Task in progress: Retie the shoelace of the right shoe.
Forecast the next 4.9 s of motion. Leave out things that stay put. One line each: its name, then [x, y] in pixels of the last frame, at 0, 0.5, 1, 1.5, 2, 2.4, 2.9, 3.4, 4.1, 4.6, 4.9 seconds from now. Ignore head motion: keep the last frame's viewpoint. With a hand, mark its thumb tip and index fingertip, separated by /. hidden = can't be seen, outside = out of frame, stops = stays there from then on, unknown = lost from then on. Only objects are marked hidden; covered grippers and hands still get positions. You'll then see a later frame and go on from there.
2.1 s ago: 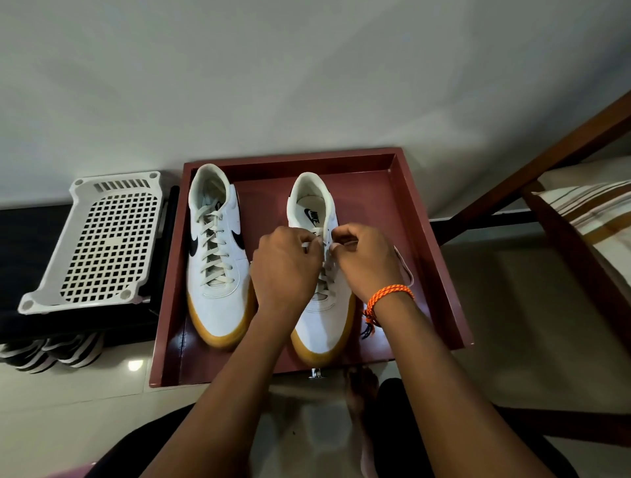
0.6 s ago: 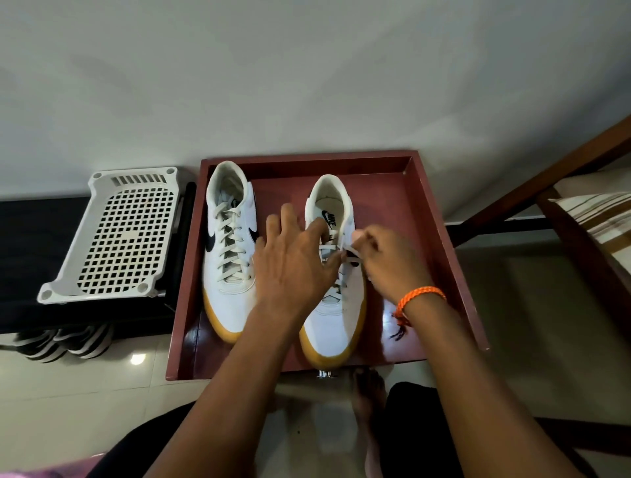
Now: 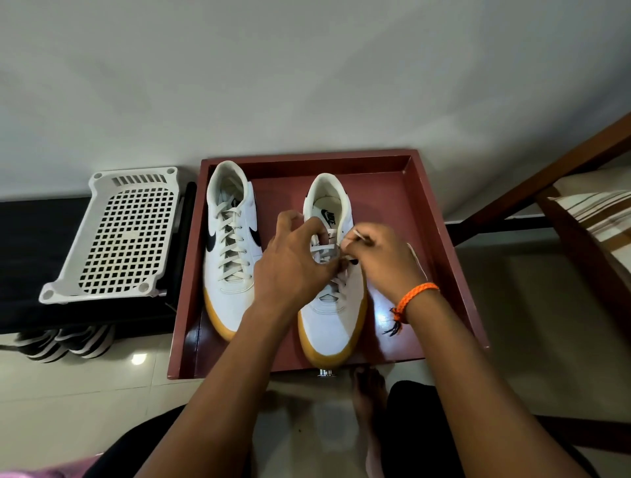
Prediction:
white shoelace: [338, 252] [377, 227] [368, 247] [306, 251] [300, 247] [311, 253] [326, 240] [321, 245] [324, 252] stops
left hand: [345, 257]/[324, 241] [353, 264]/[325, 241] [351, 260]/[347, 251] [271, 213]/[279, 213] [259, 210]/[272, 212] [298, 229]/[311, 230] [289, 225]/[298, 225] [312, 233]/[317, 232] [305, 243]/[309, 240] stops
right hand: [350, 242]/[349, 254] [425, 193]/[432, 203] [386, 216]/[380, 220] [328, 255]/[325, 261] [338, 276]/[333, 286] [316, 220]/[307, 202] [349, 234]/[346, 251] [322, 233]/[318, 227] [330, 246]/[326, 246] [322, 244]/[322, 242] [323, 248]/[320, 241]

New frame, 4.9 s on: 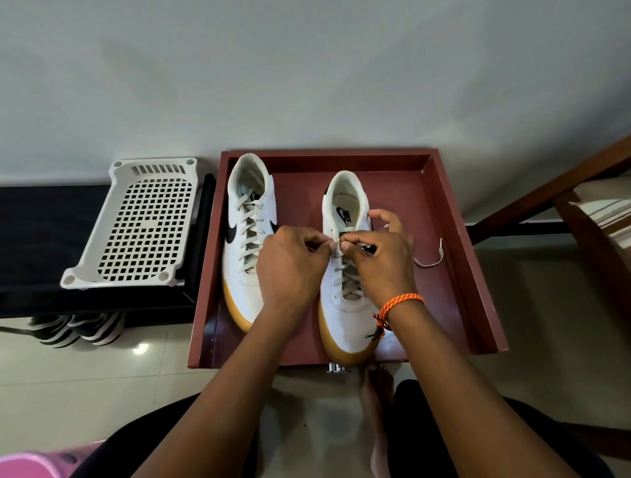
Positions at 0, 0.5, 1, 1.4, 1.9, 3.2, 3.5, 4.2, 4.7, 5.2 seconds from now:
white shoelace: [343, 249] [344, 251] [328, 249] [338, 251] [327, 235] [338, 238] [361, 230] [354, 232] [358, 236] [360, 245]
left hand: [331, 239]/[332, 240] [326, 239]/[331, 243] [270, 188]/[286, 200] [330, 232]/[329, 248] [272, 186]/[280, 188] [325, 211]/[346, 234] [329, 206]/[344, 210] [346, 211]/[362, 202] [362, 217]/[364, 215] [352, 222]/[346, 226]
right hand: [344, 244]/[341, 237] [349, 251]/[350, 248] [350, 254]/[353, 253] [353, 253]/[353, 252] [354, 254]/[353, 251] [338, 235]/[340, 243] [386, 198]/[382, 195] [357, 222]/[351, 217] [371, 220]/[373, 221] [370, 235]/[366, 222]

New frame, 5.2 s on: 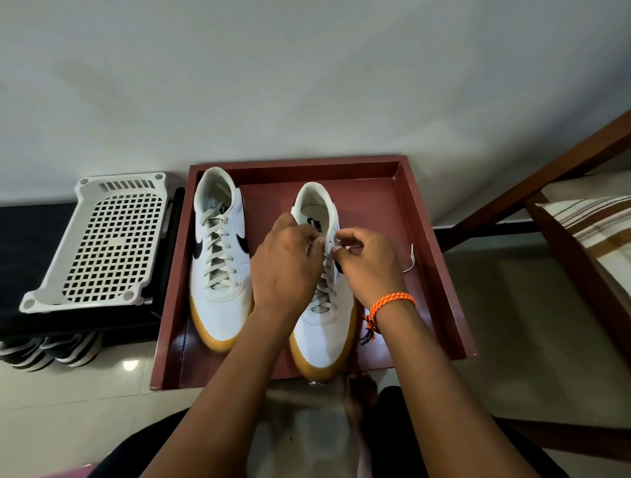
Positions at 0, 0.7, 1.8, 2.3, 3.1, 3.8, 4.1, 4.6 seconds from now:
white shoelace: [326, 256] [326, 262] [325, 260] [334, 253] [355, 258] [299, 267] [298, 257] [312, 265]
left hand: [316, 233]/[312, 238] [320, 246]/[318, 254] [334, 259]/[311, 259] [334, 259]/[308, 259] [342, 272]/[340, 256] [266, 232]/[273, 228] [279, 236]/[291, 233] [275, 233]/[285, 238]
right hand: [337, 246]/[332, 232] [333, 253]/[333, 254] [349, 242]/[346, 247] [349, 216]/[348, 232] [377, 227]/[376, 216] [317, 287]/[319, 281] [321, 244]/[305, 237] [349, 295]/[345, 304]

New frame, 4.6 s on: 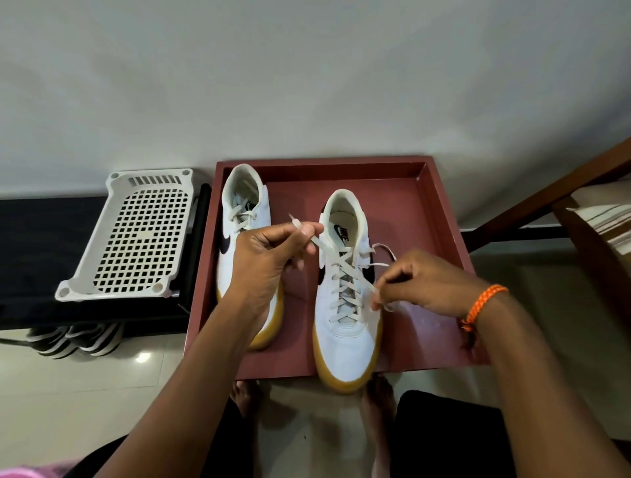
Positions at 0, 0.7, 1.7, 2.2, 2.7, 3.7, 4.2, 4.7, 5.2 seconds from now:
white shoelace: [341, 263] [339, 260] [337, 262] [338, 263] [336, 258] [340, 259] [330, 254] [343, 264] [343, 264]
left hand: [306, 229]/[315, 235] [330, 257]/[343, 273] [319, 248]/[326, 254] [323, 249]/[327, 253] [310, 238]/[319, 247] [332, 249]/[317, 259] [306, 232]/[313, 242] [321, 248]/[314, 250] [321, 244]/[328, 266]
right hand: [377, 294]/[373, 303] [332, 248]/[331, 243] [340, 255]/[336, 251] [345, 255]/[344, 260] [345, 254]/[345, 252] [348, 255]/[345, 252] [349, 259]/[345, 250] [356, 246]/[355, 225] [359, 251]/[355, 269]

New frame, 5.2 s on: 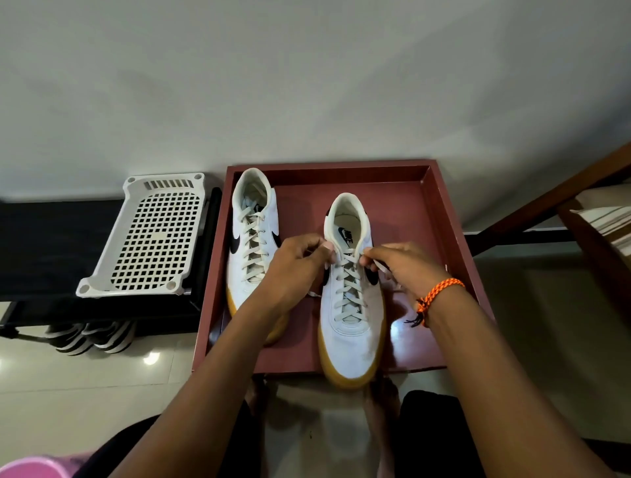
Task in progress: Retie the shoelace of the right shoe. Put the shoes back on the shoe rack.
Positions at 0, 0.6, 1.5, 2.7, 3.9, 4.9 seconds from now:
white sneaker with black swoosh: [350, 290] [350, 290] [350, 290] [350, 290] [324, 283] [341, 232]
white sneaker with black swoosh: [254, 255] [254, 255] [254, 255] [254, 255] [258, 240] [314, 276]
white shoelace: [348, 263] [373, 257] [434, 167] [361, 195] [342, 225] [342, 225]
left hand: [327, 244]/[334, 265] [328, 201]/[344, 204] [394, 56]/[393, 41] [345, 205]/[353, 213] [301, 194]/[289, 203] [359, 312]/[326, 316]
right hand: [363, 251]/[359, 268] [408, 191]/[392, 211] [418, 77]/[474, 48] [375, 161]/[396, 151] [354, 218]/[357, 222] [404, 244]/[393, 249]

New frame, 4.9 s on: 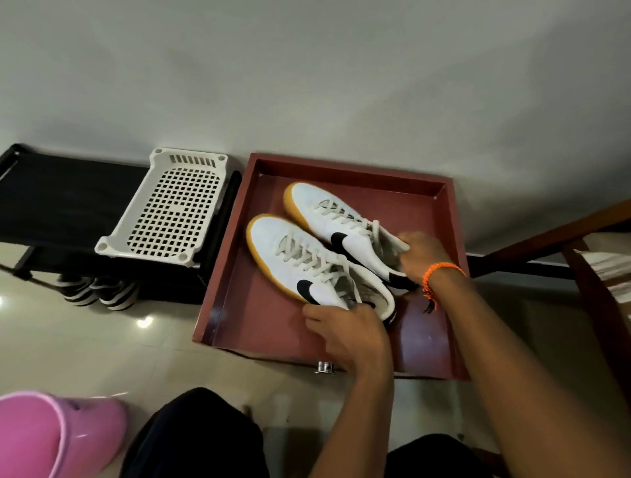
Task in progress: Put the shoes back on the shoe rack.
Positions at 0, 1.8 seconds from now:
white sneaker with black swoosh: [347, 233] [185, 292]
white sneaker with black swoosh: [315, 270] [144, 285]
left hand: [352, 310]/[321, 309] [125, 279]/[130, 270]
right hand: [405, 253]/[394, 257] [184, 297]/[194, 300]

